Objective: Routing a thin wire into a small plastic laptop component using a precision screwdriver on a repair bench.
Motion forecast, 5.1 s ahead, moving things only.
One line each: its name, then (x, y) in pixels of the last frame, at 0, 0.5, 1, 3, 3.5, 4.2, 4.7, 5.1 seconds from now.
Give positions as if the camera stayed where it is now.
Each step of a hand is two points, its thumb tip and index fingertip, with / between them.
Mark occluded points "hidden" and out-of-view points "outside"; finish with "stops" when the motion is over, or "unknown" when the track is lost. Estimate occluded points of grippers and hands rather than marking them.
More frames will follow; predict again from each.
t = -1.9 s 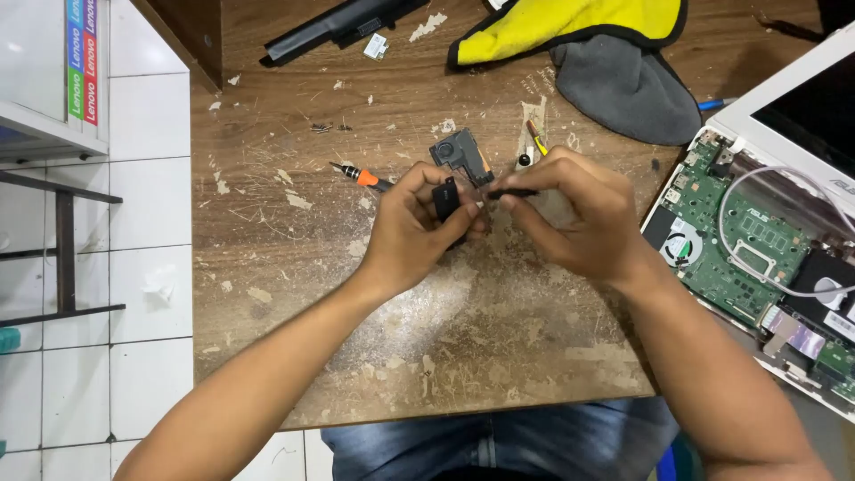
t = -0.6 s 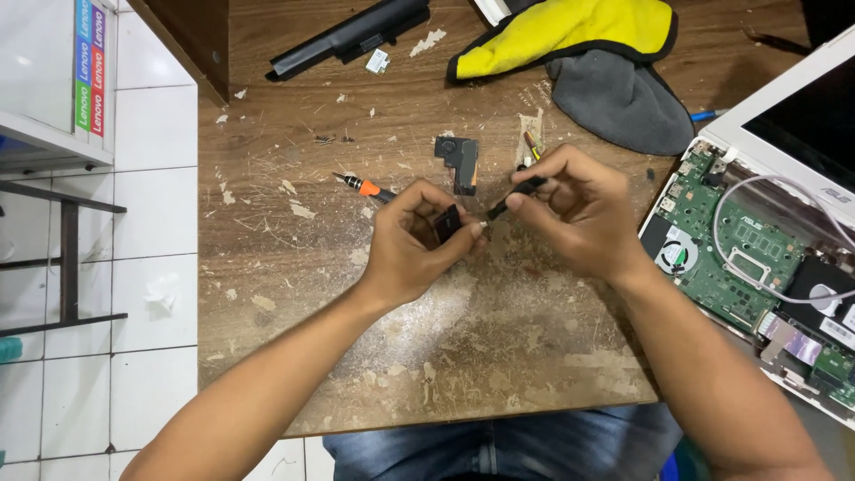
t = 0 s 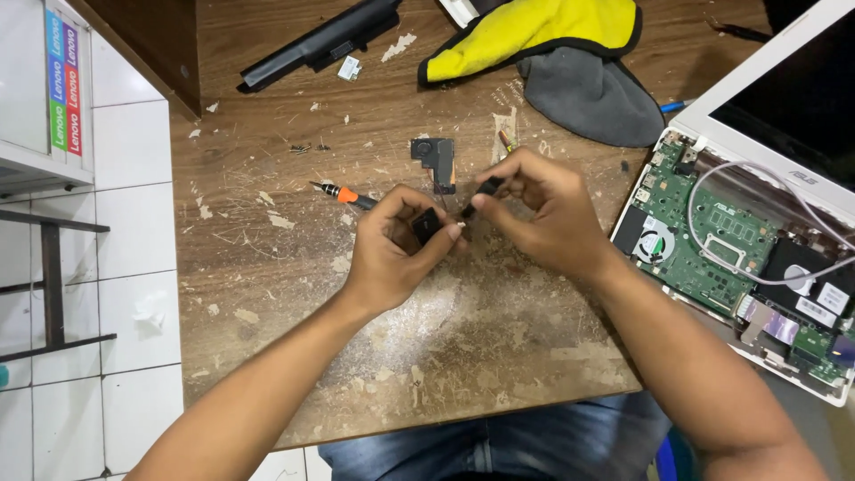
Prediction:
small black hand tool: (481, 196) hidden hidden hidden hidden (470, 202) (470, 222) (474, 220)
left hand: (462, 231)/(447, 217) (449, 229)/(442, 218) (455, 227)/(448, 221) (449, 227)/(447, 221) (446, 219)/(439, 211) (448, 218)/(441, 208) (444, 228)/(435, 214) (444, 226)/(433, 212)
right hand: (479, 212)/(477, 195) (487, 217)/(472, 189) (512, 187)/(500, 165) unknown

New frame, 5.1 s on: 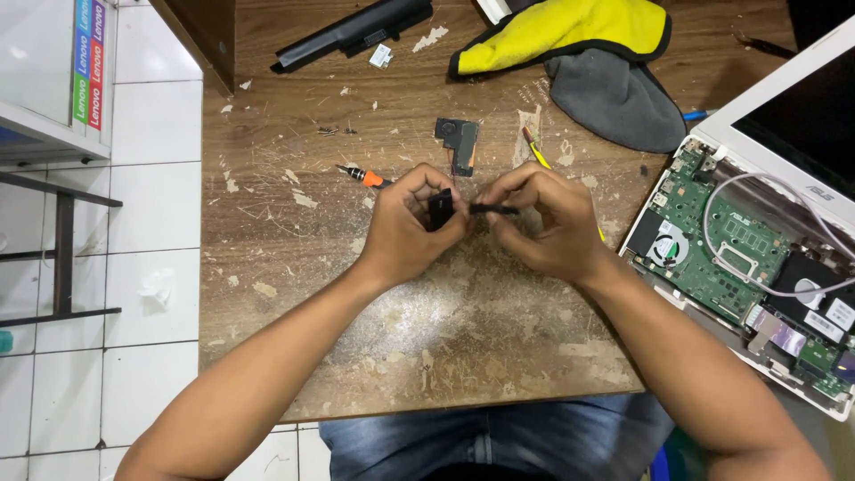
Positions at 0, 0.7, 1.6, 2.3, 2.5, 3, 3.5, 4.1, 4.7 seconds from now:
long black laptop speaker: (441, 208) (446, 209) (447, 212) (444, 213) (444, 217) (444, 218) (438, 224) (439, 225) (457, 227)
small black hand tool: (494, 208) (521, 194) (521, 187) (525, 189) (508, 198) (520, 191) (509, 199) (513, 211) (518, 193)
left hand: (463, 214)/(453, 199) (477, 212)/(461, 200) (479, 213)/(461, 201) (479, 215)/(460, 205) (479, 216)/(460, 207) (476, 217)/(455, 206) (476, 220)/(456, 211) (473, 220)/(453, 216) (481, 220)/(460, 218)
right hand: (486, 210)/(508, 216) (506, 198)/(527, 189) (516, 196)/(542, 188) (515, 197)/(540, 199) (503, 207)/(526, 208) (515, 202)/(532, 202) (503, 213)/(526, 215) (498, 221)/(520, 226) (513, 203)/(533, 195)

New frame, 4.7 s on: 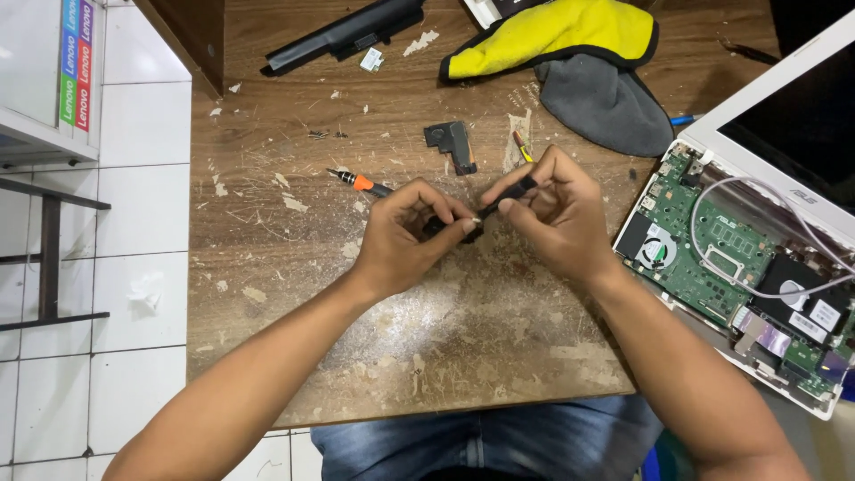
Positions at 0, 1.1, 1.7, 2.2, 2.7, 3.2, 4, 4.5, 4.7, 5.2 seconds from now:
long black laptop speaker: (448, 230) (469, 240) (469, 240) (469, 240) (475, 239) (475, 228) (473, 223) (476, 227) stops
small black hand tool: (508, 196) (493, 197) (479, 206) (485, 200) (501, 180) (501, 183) (514, 178) (518, 180) (516, 189) (510, 195)
left hand: (471, 224)/(450, 221) (420, 149)/(419, 142) unknown
right hand: (502, 206)/(522, 199) (490, 208)/(500, 193) (476, 216)/(488, 209) (481, 209)/(493, 203) (499, 194)/(512, 180) (496, 193)/(497, 170) (508, 186)/(515, 168) (508, 189)/(513, 172) (506, 197)/(509, 180) (503, 203)/(503, 184)

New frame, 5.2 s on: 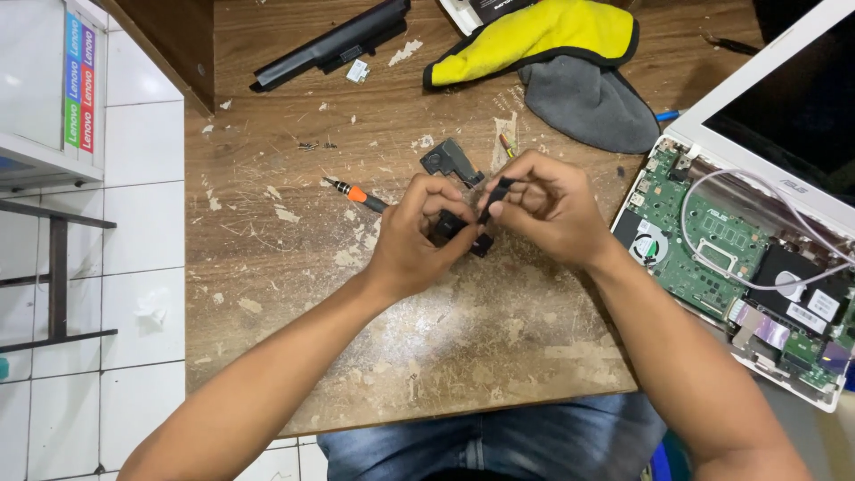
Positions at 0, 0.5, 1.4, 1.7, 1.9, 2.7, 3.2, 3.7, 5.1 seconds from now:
left hand: (481, 222)/(460, 200) (480, 225)/(463, 204) (484, 224)/(472, 201) (483, 225)/(477, 194) stops

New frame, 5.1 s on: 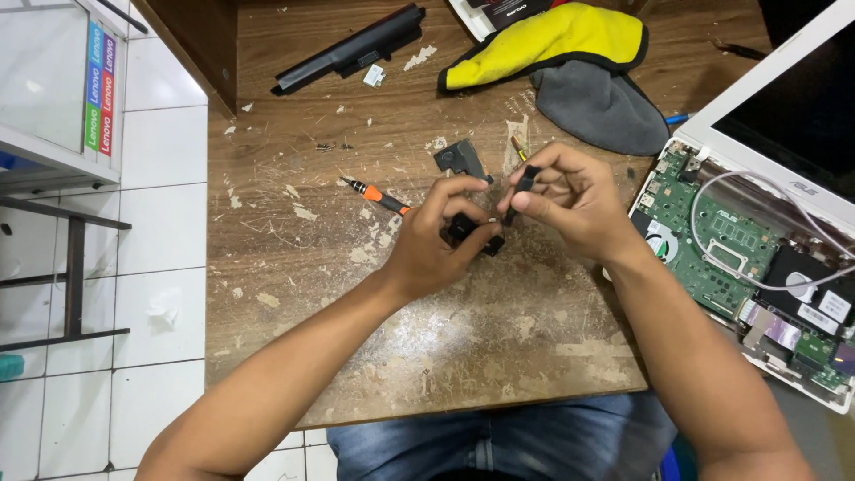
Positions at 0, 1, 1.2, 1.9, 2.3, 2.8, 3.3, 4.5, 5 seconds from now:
long black laptop speaker: (473, 234) (475, 230) (476, 227) (482, 203) (484, 200) (489, 202) (494, 210) (491, 209) (475, 210)
L-shaped black laptop speaker: (462, 160) (462, 160) (462, 160) (462, 160) (462, 160) (462, 160) (462, 160) (462, 160) (505, 191)
small black hand tool: (520, 194) (507, 201) (520, 185) (524, 195) (542, 178) (554, 175) (557, 178) (534, 181) (541, 172)
left hand: (500, 228)/(488, 193) (497, 224)/(484, 185) (500, 225)/(483, 183) (483, 212)/(464, 170) (483, 213)/(462, 170) (487, 214)/(464, 174) (491, 219)/(477, 177) (503, 226)/(494, 177) (487, 216)/(493, 223)
right hand: (501, 201)/(504, 181) (493, 206)/(494, 193) (507, 190)/(512, 171) (504, 197)/(511, 195) (524, 180)/(533, 178) (531, 181)/(545, 169) (531, 183)/(545, 181) (520, 187)/(530, 189) (524, 181)/(540, 175)

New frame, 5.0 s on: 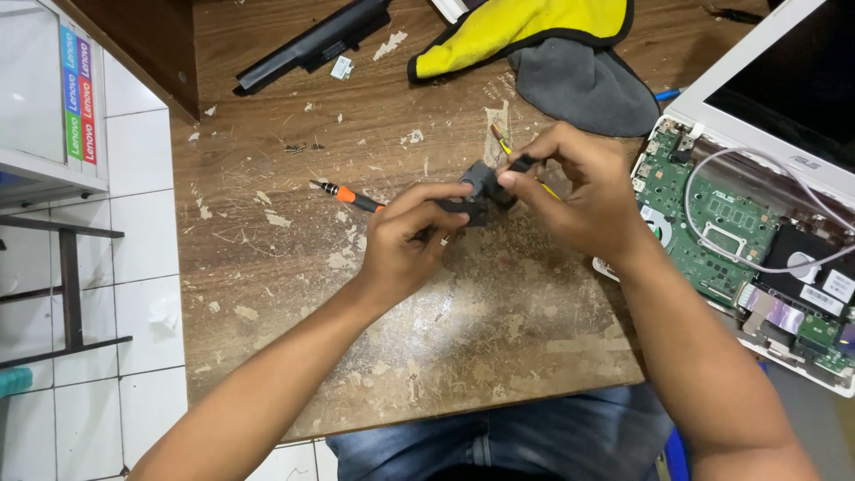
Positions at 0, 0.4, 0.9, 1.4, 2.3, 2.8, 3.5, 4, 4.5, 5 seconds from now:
long black laptop speaker: (452, 210) (449, 210) (443, 212) (442, 213) (451, 221) (456, 211) (477, 227) (476, 230) (476, 230) (484, 243)
L-shaped black laptop speaker: (486, 184) (477, 184) (474, 184) (474, 184) (473, 183) (471, 194) (489, 200) (491, 212) (490, 214) (489, 219)
small black hand tool: (517, 167) (507, 177) (504, 195) (498, 199) (486, 201) (487, 192) (523, 185) (520, 200) (521, 215) (531, 177)
left hand: (465, 216)/(470, 223) (460, 211)/(458, 225) (460, 216)/(455, 227) (462, 215)/(458, 230) (452, 212)/(449, 224) (429, 221)/(462, 180) (483, 238)/(481, 181) (474, 236)/(478, 188) (479, 235)/(479, 188) (490, 249)/(493, 190)
right hand: (500, 177)/(516, 170) (490, 188)/(502, 185) (485, 201)/(495, 198) (483, 206)/(487, 209) (478, 220)/(481, 208) (481, 211)/(484, 201) (503, 196)/(521, 180) (497, 207)/(516, 203) (493, 219)/(510, 212) (511, 184)/(526, 181)

